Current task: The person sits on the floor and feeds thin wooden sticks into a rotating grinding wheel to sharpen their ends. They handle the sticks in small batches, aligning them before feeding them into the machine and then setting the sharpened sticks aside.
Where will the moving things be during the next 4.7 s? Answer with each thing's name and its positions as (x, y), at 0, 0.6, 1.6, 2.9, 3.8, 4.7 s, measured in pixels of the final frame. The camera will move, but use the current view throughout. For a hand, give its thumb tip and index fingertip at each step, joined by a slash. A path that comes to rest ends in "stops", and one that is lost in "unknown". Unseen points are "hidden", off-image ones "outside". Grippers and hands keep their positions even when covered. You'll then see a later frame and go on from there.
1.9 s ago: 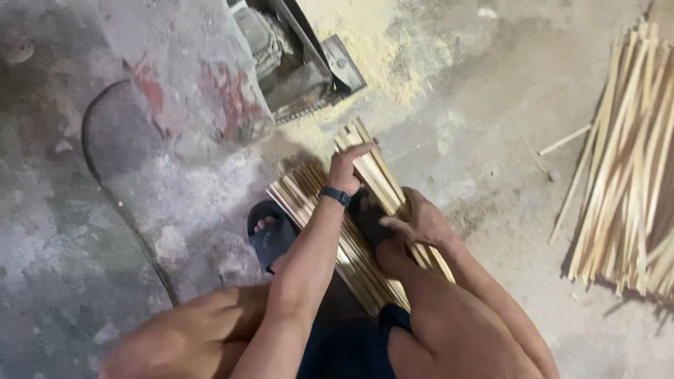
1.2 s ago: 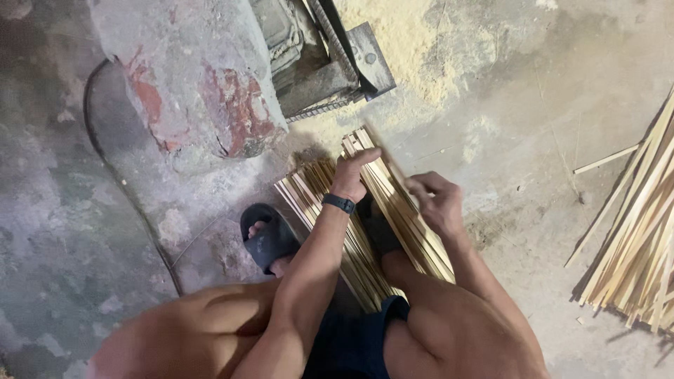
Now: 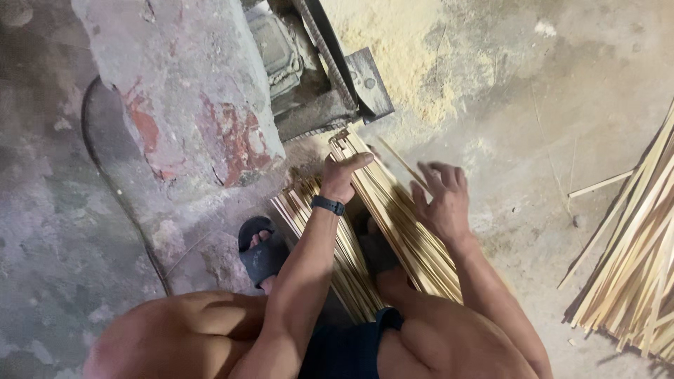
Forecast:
pale wooden stick: (448, 210) (473, 214) stops
pale wooden stick: hidden (436, 204) (453, 215) stops
left hand: (370, 158)/(368, 150) (354, 164)/(362, 156) (367, 158)/(369, 151) (362, 155)/(364, 149) (366, 151)/(368, 148) (368, 153)/(369, 149)
right hand: (411, 180)/(414, 167) (415, 180)/(411, 165) (404, 185)/(402, 180) (386, 151)/(386, 146) (395, 156)/(391, 151) (391, 155)/(392, 151)

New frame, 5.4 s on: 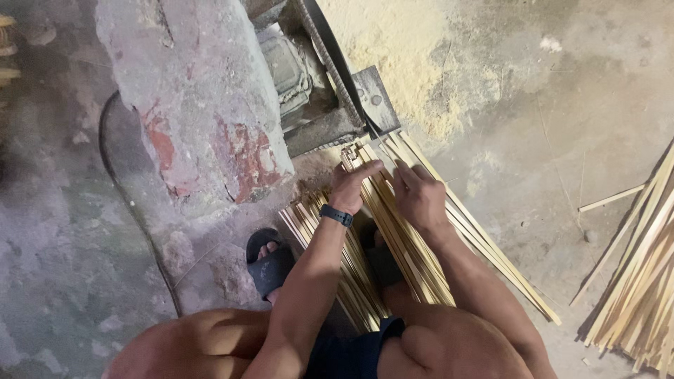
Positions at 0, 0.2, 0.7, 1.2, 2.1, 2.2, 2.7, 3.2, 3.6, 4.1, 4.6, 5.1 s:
left hand: (377, 168)/(367, 163) (374, 168)/(374, 163) (380, 171)/(378, 159) (378, 170)/(372, 168) (369, 170)/(370, 163) (371, 169)/(373, 164) (379, 169)/(376, 161) (377, 174)/(375, 170) (376, 173)/(376, 168) (364, 180)/(367, 174) (370, 185)/(377, 156) (377, 176)/(375, 172)
right hand: (398, 172)/(397, 163) (386, 158)/(385, 147) (408, 186)/(408, 175) (400, 173)/(398, 165) (385, 159)/(386, 147) (386, 162)/(387, 149) (400, 181)/(399, 172) (402, 182)/(403, 171) (417, 199)/(414, 191) (387, 160)/(386, 156) (403, 212)/(410, 193) (402, 207)/(404, 200)

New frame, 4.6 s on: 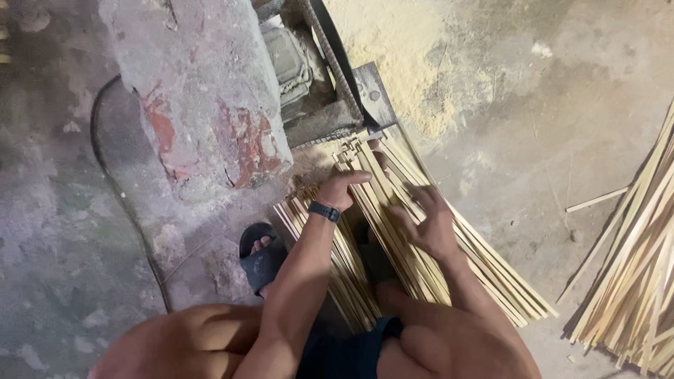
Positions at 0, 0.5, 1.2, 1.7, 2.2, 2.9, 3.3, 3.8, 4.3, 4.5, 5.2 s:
left hand: (368, 176)/(375, 148) (374, 168)/(372, 165) (364, 166)/(365, 164) (378, 161)/(377, 159) (366, 166)/(363, 169) (364, 169)/(358, 169) (381, 163)/(373, 163) (369, 165)/(368, 164) (380, 166)/(375, 163) (374, 166)/(371, 164) (374, 162)/(370, 160)
right hand: (400, 203)/(407, 185) (398, 199)/(400, 192) (386, 154)/(385, 143) (400, 180)/(399, 172) (390, 158)/(388, 151) (383, 151)/(383, 149) (401, 194)/(403, 175) (390, 161)/(387, 144) (405, 192)/(405, 182) (408, 188)/(409, 178) (399, 173)/(399, 165)

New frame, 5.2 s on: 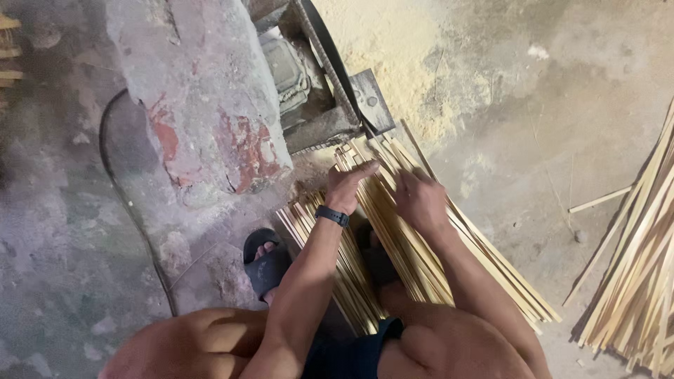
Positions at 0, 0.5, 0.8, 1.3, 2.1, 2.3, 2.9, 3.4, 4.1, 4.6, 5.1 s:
left hand: (374, 167)/(371, 165) (374, 168)/(373, 167) (370, 167)/(371, 166) (375, 170)/(374, 163) (371, 168)/(370, 163) (370, 168)/(367, 165) (386, 162)/(384, 165) (369, 171)/(370, 172) stops
right hand: (398, 177)/(398, 169) (400, 178)/(396, 167) (388, 163)/(385, 153) (400, 176)/(395, 168) (406, 188)/(403, 173) (395, 170)/(390, 167) (404, 192)/(404, 183) (398, 173)/(394, 171) (407, 195)/(406, 189) (389, 165)/(386, 156) (402, 176)/(398, 170)

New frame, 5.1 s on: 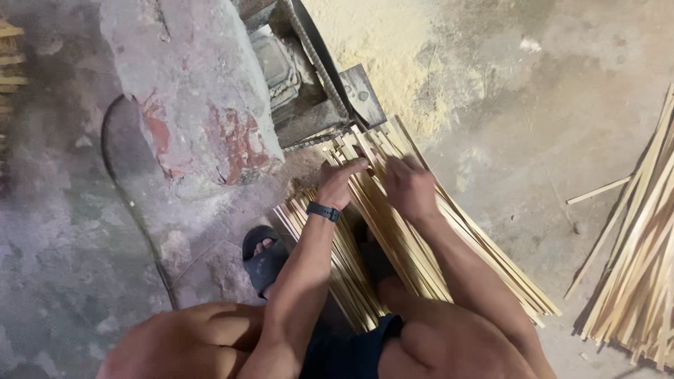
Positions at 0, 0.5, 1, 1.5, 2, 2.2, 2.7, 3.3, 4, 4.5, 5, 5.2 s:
right hand: (389, 167)/(385, 162) (382, 192)/(383, 192) (395, 187)/(395, 182) (371, 152)/(369, 143) (388, 181)/(387, 177) (379, 160)/(377, 157) (395, 184)/(395, 172) (372, 153)/(371, 147) (391, 191)/(391, 184) (366, 144)/(366, 137) (391, 186)/(392, 177) (392, 173)/(390, 164)

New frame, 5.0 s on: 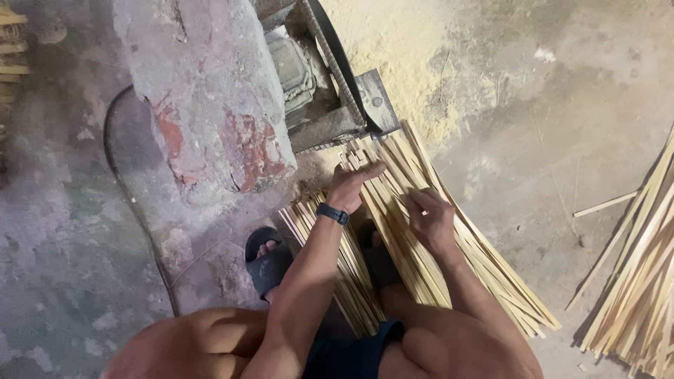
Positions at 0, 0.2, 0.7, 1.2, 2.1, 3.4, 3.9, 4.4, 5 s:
left hand: (379, 169)/(374, 168) (370, 164)/(374, 164) (367, 177)/(349, 169) (370, 173)/(364, 170) (373, 169)/(375, 166) (377, 170)/(374, 168) (371, 163)/(375, 160) (375, 170)/(374, 162) (384, 169)/(380, 170)
right hand: (406, 195)/(407, 185) (407, 182)/(406, 173) (400, 173)/(398, 166) (392, 166)/(390, 158) (400, 173)/(400, 163) (409, 193)/(405, 187) (386, 156)/(385, 149) (402, 177)/(399, 168) (410, 193)/(410, 184)

